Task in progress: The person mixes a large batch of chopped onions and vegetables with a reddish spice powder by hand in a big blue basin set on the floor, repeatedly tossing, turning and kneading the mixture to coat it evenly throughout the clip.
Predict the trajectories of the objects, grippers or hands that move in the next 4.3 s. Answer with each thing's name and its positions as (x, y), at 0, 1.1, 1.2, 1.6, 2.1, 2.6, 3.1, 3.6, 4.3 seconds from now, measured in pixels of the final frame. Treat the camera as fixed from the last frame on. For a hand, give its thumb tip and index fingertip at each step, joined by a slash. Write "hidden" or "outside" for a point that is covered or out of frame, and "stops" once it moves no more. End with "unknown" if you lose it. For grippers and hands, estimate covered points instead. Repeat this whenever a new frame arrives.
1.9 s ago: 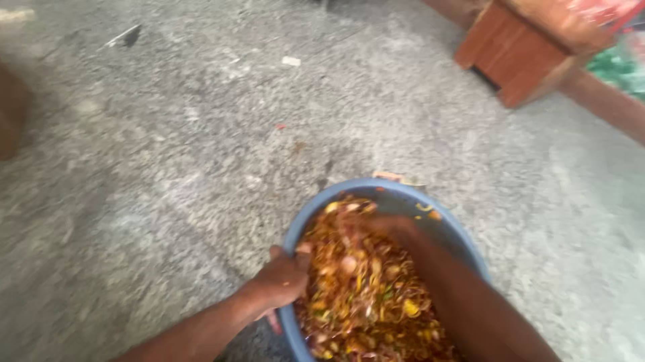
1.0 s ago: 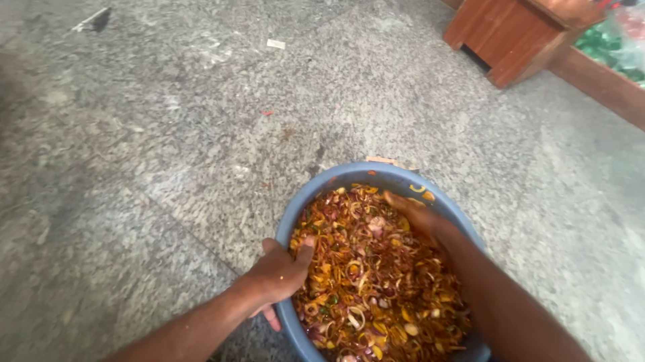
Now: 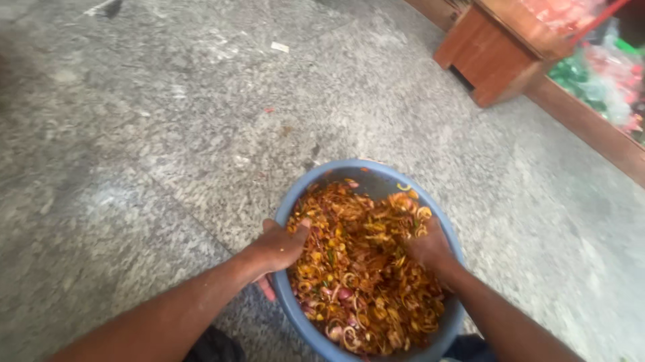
spiced chopped onion mixture: (366, 269) (355, 271) (355, 272) (363, 275) (368, 267) (352, 269) (354, 267) (357, 272) (352, 281)
left hand: (307, 221)/(275, 231) (306, 209)/(276, 229) (300, 206)/(275, 224) (302, 210)/(271, 228) (305, 212)/(274, 228) (295, 211)/(285, 216) (282, 223)/(271, 225) (285, 209)/(267, 213) (283, 221)/(276, 218)
right hand: (400, 228)/(392, 212) (343, 186)/(340, 196) (306, 193)/(309, 200) (350, 287)/(353, 260) (397, 221)/(413, 209) (314, 199)/(320, 209) (354, 235)/(359, 219) (387, 236)/(391, 224) (347, 286)/(356, 241)

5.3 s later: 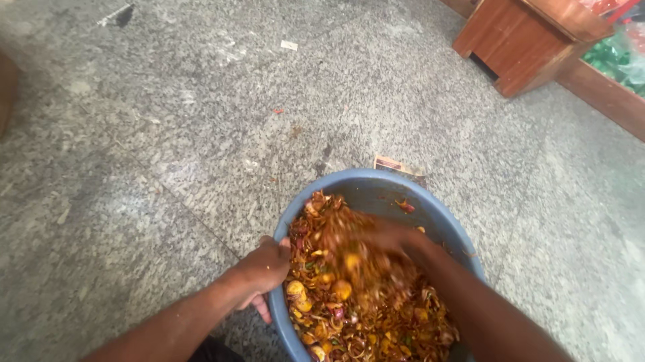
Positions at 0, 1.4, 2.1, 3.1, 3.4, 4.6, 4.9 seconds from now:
left hand: (290, 242)/(280, 251) (296, 219)/(284, 229) (290, 199)/(279, 228) (297, 195)/(289, 224) (298, 204)/(284, 229) (294, 216)/(283, 214) (291, 206)/(279, 215)
right hand: (336, 239)/(354, 218) (392, 260)/(386, 239) (378, 300)/(372, 266) (323, 212)/(331, 209) (377, 315)/(366, 296) (395, 277)/(401, 250) (359, 274)/(356, 253)

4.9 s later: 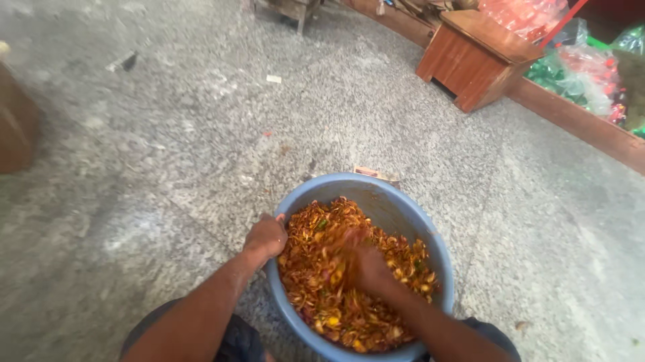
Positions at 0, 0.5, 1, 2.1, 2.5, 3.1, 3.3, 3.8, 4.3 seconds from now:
spiced chopped onion mixture: (355, 276) (358, 277) (356, 280) (363, 272) (357, 277) (365, 289) (362, 277) (354, 278) (363, 288)
left hand: (284, 213)/(273, 224) (280, 249)/(268, 256) (290, 225)/(283, 225) (291, 259)/(288, 279) (301, 222)/(283, 231) (308, 217)/(282, 224) (310, 218)/(283, 221) (311, 209)/(281, 221) (311, 212)/(285, 224)
right hand: (350, 272)/(346, 254) (371, 201)/(367, 200) (379, 223)/(385, 213) (378, 255)/(391, 225) (345, 209)/(352, 210) (362, 278)/(359, 243) (362, 276)/(355, 237) (319, 227)/(325, 225) (372, 275)/(353, 229)

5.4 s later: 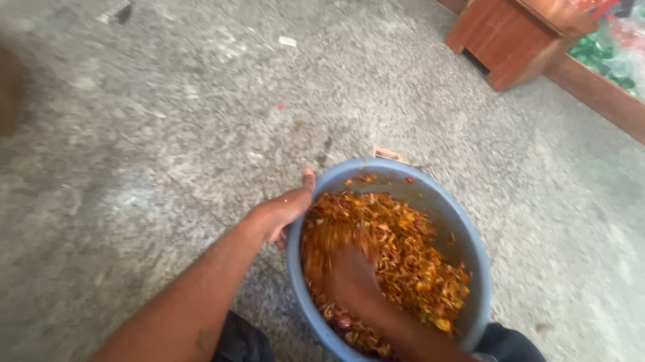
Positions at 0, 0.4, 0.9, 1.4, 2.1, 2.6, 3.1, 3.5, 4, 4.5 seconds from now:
left hand: (310, 172)/(309, 195) (314, 181)/(294, 188) (316, 180)/(301, 207) (312, 196)/(296, 203) (317, 184)/(302, 208) (320, 187)/(298, 210) (311, 205)/(296, 214) (304, 213)/(292, 222) (303, 188)/(288, 201) (306, 213)/(282, 222)
right hand: (317, 274)/(322, 261) (375, 232)/(370, 211) (428, 238)/(426, 208) (417, 235)/(415, 232) (371, 329)/(364, 310) (365, 295)/(367, 258) (404, 215)/(404, 198) (374, 306)/(367, 283) (401, 211)/(399, 191) (405, 253)/(395, 215)

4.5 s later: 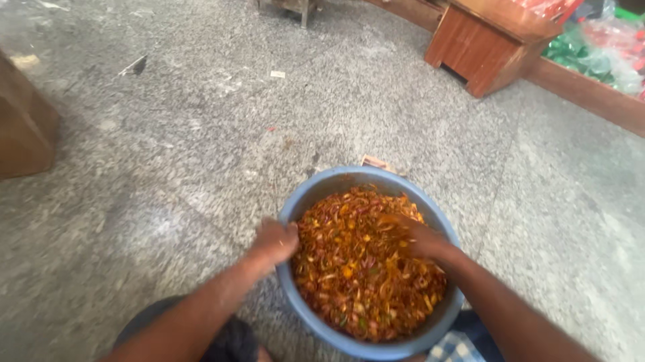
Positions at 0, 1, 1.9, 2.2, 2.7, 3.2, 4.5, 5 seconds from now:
spiced chopped onion mixture: (367, 264) (371, 272) (372, 279) (371, 268) (356, 272) (363, 273) (368, 268) (372, 264)
left hand: (296, 218)/(277, 229) (300, 219)/(291, 222) (306, 215)/(281, 219) (307, 208)/(282, 209) (303, 206)/(279, 212) (304, 208)/(280, 213) (302, 201)/(291, 212) (309, 200)/(292, 210)
right hand: (391, 249)/(381, 216) (370, 270)/(373, 259) (380, 299)/(383, 268) (368, 276)/(366, 250) (327, 208)/(340, 197) (370, 248)/(357, 223) (374, 264)/(376, 246) (408, 217)/(407, 201)

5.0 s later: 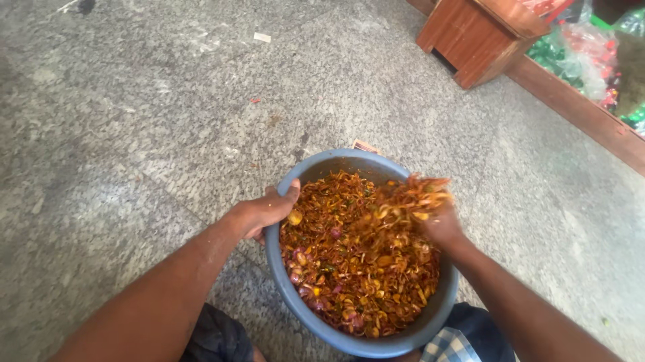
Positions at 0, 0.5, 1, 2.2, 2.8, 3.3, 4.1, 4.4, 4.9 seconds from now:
large blue plastic basin: (363, 253) (363, 253) (361, 254) (359, 252) (352, 232) (359, 244) stops
spiced chopped onion mixture: (359, 254) (349, 258) (351, 258) (350, 255) (354, 240) (352, 248) (348, 260) (348, 255) (342, 253)
left hand: (297, 185)/(275, 193) (294, 178)/(280, 194) (291, 182)/(266, 188) (295, 172)/(281, 178) (280, 254)/(283, 266) (307, 203)/(296, 214) (301, 185)/(271, 185) (301, 187)/(271, 184) (302, 186)/(272, 192)
right hand: (400, 208)/(399, 191) (299, 184)/(307, 178) (346, 242)/(334, 202) (388, 287)/(395, 229) (370, 191)/(376, 161) (375, 224)/(377, 202) (365, 274)/(343, 234) (355, 241)/(349, 208) (322, 171)/(327, 174)

